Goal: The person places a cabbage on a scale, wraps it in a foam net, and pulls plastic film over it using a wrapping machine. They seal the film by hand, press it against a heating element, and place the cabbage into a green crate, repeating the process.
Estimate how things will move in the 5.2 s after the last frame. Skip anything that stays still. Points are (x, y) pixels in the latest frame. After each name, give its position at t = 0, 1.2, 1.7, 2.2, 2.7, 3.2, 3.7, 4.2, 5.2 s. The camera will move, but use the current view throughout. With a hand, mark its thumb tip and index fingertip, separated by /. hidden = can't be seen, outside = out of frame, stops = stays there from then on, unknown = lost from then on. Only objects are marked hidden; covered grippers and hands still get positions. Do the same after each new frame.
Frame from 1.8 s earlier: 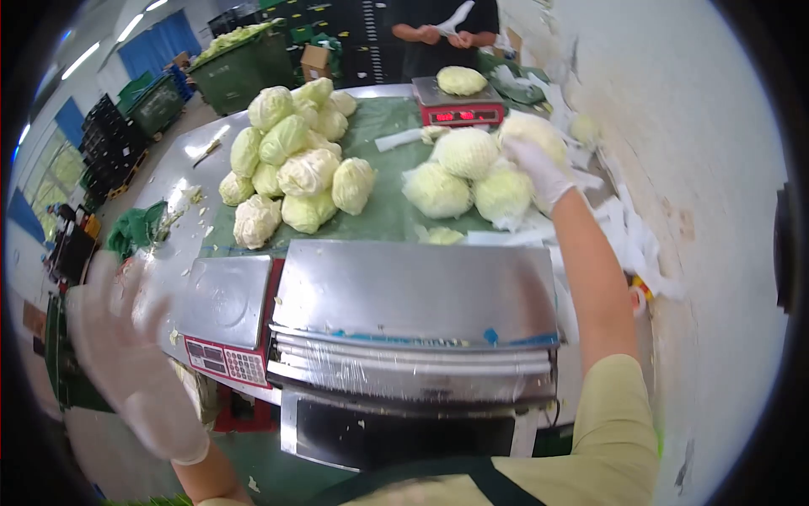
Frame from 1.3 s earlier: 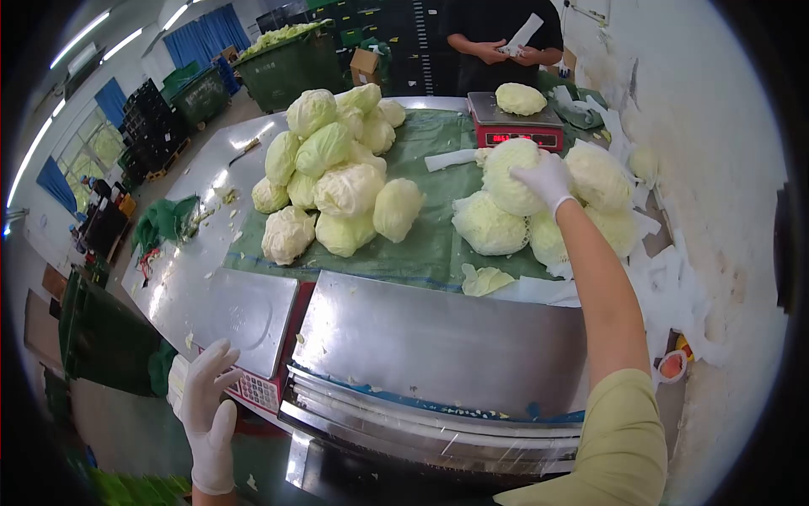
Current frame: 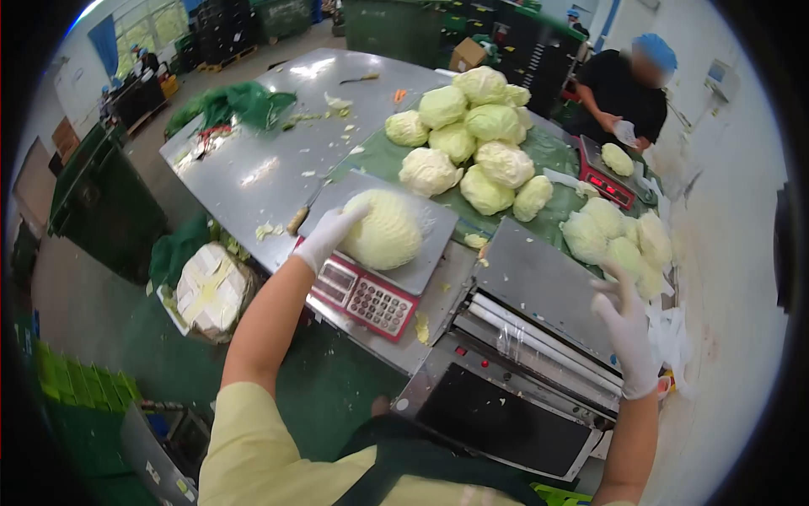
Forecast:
cabbage in white foam net: (380, 229) (388, 241) (617, 320) (597, 315) (590, 312) (586, 315) (586, 315) (586, 315) (600, 309)
clear plastic wrapping film: (537, 350) (537, 350) (537, 350) (537, 350) (537, 350) (537, 350) (553, 378) (619, 295) (586, 315)
left hand: (365, 206)/(362, 213) (391, 219)/(390, 204) (634, 316)/(624, 295) (619, 292)/(598, 264) (608, 299)/(595, 279) (576, 306)/(572, 270) (522, 366)/(519, 337) (635, 251)/(636, 250) (595, 335)/(602, 269)
right hand: (599, 303)/(605, 263) (602, 382)/(608, 355) (659, 305)/(650, 290) (629, 306)/(620, 293) (618, 327)/(614, 332) (635, 372)/(645, 367) (624, 418)/(624, 407) (678, 316)/(678, 306) (623, 346)/(634, 299)

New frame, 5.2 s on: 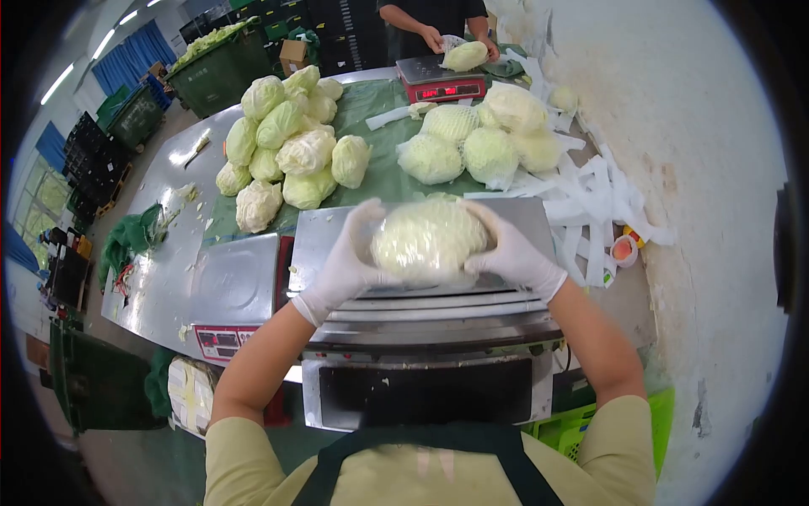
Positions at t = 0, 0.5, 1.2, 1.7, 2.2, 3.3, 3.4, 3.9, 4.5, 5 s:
cabbage in white foam net: (429, 242) (449, 419) (417, 458) (416, 456) outside (615, 480) (628, 460) (629, 439) hidden hidden
clear plastic wrapping film: (429, 253) (445, 381) (423, 438) (419, 435) outside hidden hidden hidden hidden hidden
left hand: (404, 288)/(384, 208) (409, 429)/(398, 392) (346, 459)/(352, 471) (390, 443)/(402, 437) outside outside/(588, 481) outside/(578, 482) (464, 462)/(480, 444) (430, 333)/(444, 320) (412, 135)/(402, 135)
right hand: (465, 275)/(459, 208) (494, 433)/(494, 385) (511, 449)/(493, 462) (429, 440)/(413, 438) outside/(392, 504) (625, 483)/(617, 467) (635, 466)/(629, 453) (633, 441)/(637, 438) (649, 421)/(653, 421) (497, 140)/(493, 151)

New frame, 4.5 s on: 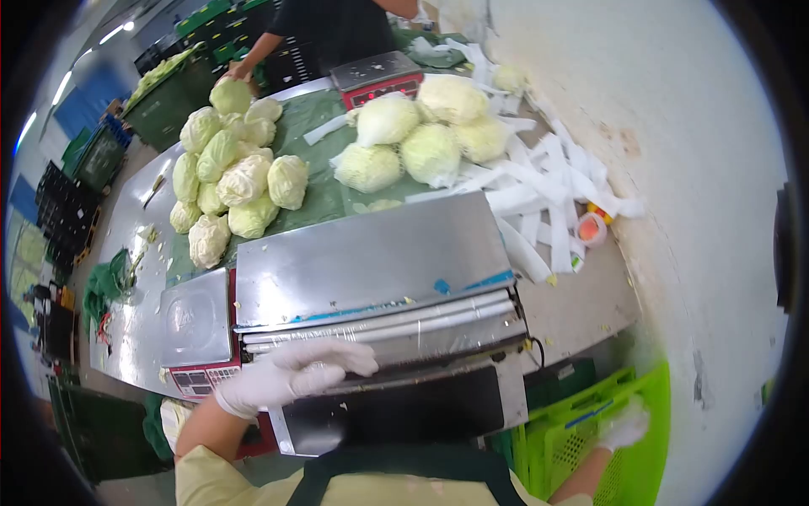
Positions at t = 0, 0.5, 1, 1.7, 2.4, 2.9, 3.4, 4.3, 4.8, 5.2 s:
cabbage in white foam net: (368, 166) (368, 166) (361, 168) (350, 269) (352, 266) (352, 266) (352, 266) (352, 263) (395, 448) (398, 466)
clear plastic wrapping film: hidden hidden hidden (357, 343) (369, 350) (367, 357) (290, 498) (347, 275) (382, 417) (394, 436)
left hand: (343, 372)/(365, 352) (340, 146)/(333, 148) (348, 150)/(334, 164) (310, 261)/(303, 262) (291, 350)/(272, 351) (280, 359)/(265, 356) (161, 469)/(178, 458) (324, 318)/(296, 227) (353, 470)/(340, 416) (342, 468)/(360, 478)
right hand: (645, 404)/(650, 401) (425, 137)/(425, 149) (367, 145)/(375, 150) (386, 276)/(392, 232) (471, 321)/(492, 292) (464, 323)/(473, 309) (617, 426)/(607, 428) (394, 294)/(375, 207) (441, 476)/(446, 408) (476, 463)/(468, 465)

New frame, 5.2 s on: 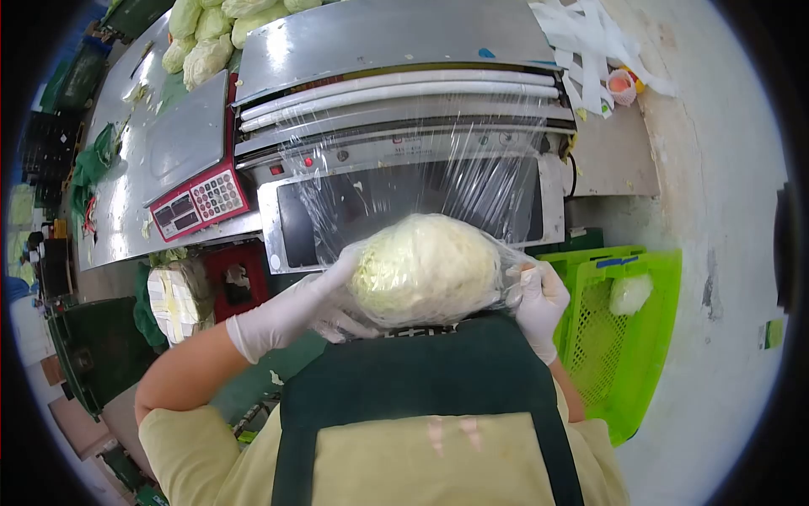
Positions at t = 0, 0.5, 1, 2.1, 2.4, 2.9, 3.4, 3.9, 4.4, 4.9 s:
cabbage in white foam net: (425, 269) (425, 284) (418, 293) (507, 169) (524, 168) (520, 181) (585, 192) (646, 266) (646, 332) (638, 341)
clear plastic wrapping film: (427, 215) (424, 246) (418, 261) hidden hidden hidden hidden hidden hidden hidden
left hand: (358, 253)/(373, 290) (330, 281)/(342, 292) (367, 292)/(381, 283) (489, 215)/(447, 168) (519, 213)/(510, 160) (524, 190)/(490, 126) (563, 206)/(581, 186) (645, 294)/(656, 271) (644, 356)/(668, 304) (652, 362)/(673, 320)
right hand: (525, 266)/(512, 272) (527, 259)/(511, 273) (435, 309)/(418, 309) (564, 170)/(556, 126) (538, 202)/(551, 168) (589, 235)/(596, 188) (508, 397)/(504, 388) (686, 373)/(713, 325) (674, 350)/(676, 325) (653, 353)/(648, 329)

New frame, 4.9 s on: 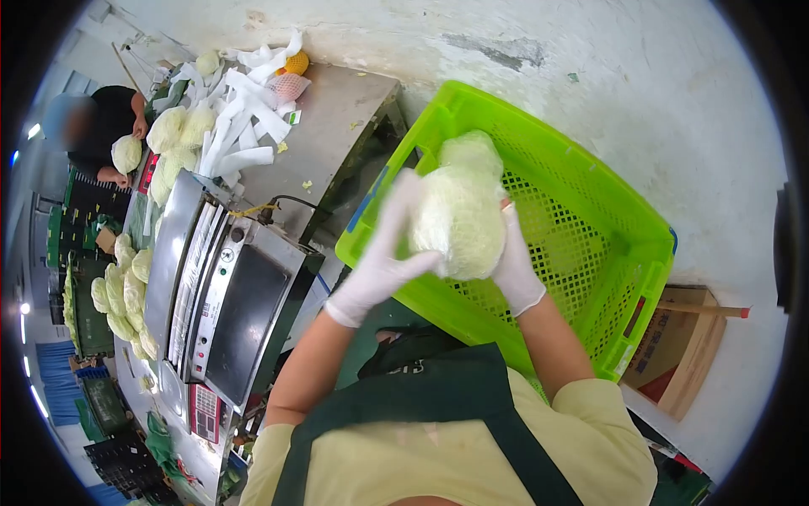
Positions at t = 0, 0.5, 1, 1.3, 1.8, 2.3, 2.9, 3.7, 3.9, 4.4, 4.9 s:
cabbage in white foam net: (456, 221) (508, 215) (525, 199) (512, 196) hidden hidden hidden hidden hidden (502, 205) (502, 205)
cabbage in white foam net: (177, 170) (177, 170) (177, 170) (177, 170) (177, 170) (175, 174) (165, 190) (148, 272) (146, 278) (136, 281) (136, 281)
clear plastic wrapping film: hidden hidden hidden hidden (195, 296) (195, 296) (195, 296) (195, 296) (195, 296) (194, 300) (181, 326)
left hand: (434, 243)/(409, 177) (477, 272)/(465, 207) (333, 313)/(318, 269) (238, 359)/(223, 326) (154, 361)/(140, 341) (131, 321)/(130, 316) (137, 330)/(133, 322) (130, 283)/(128, 273) (128, 289)/(126, 275) (173, 341)/(163, 347) (167, 391)/(173, 383)
right hand: (504, 197)/(473, 189) (546, 210)/(529, 204) (545, 193)/(576, 187) (521, 183)/(548, 165) (182, 158)/(181, 147) (163, 169)/(179, 164) (161, 195)/(156, 172) (139, 261)/(161, 247) (138, 267)/(160, 248) (200, 241)/(200, 226) (174, 264)/(180, 267)

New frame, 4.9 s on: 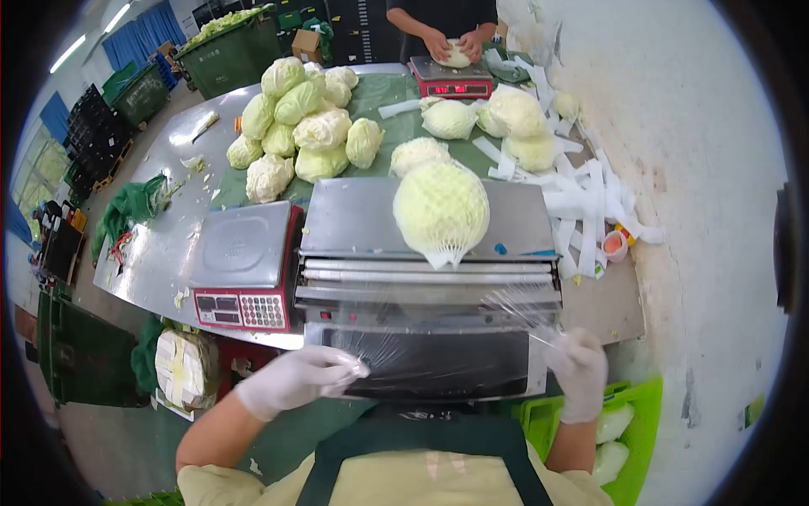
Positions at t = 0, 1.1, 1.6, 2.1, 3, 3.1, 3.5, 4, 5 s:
cabbage in white foam net: (441, 210) (444, 205) (444, 379) (437, 407) (417, 450) (417, 457) (449, 481) outside outside
clear plastic wrapping film: (449, 339) (441, 230) (443, 346) (440, 376) (417, 435) (415, 447) hidden hidden hidden
left hand: (344, 370)/(361, 368) (420, 254)/(414, 176) (412, 391)/(401, 350) (390, 417)/(393, 405) (402, 421)/(410, 412) (406, 421)/(415, 412) (466, 447)/(481, 426) (558, 477)/(562, 426) (617, 487)/(621, 469)
right hand: (579, 354)/(572, 357) (476, 253)/(478, 175) (485, 416)/(490, 356) (519, 399)/(503, 411) (426, 424)/(416, 418) (425, 423)/(417, 426) (428, 447)/(421, 454) (590, 491)/(572, 473) outside

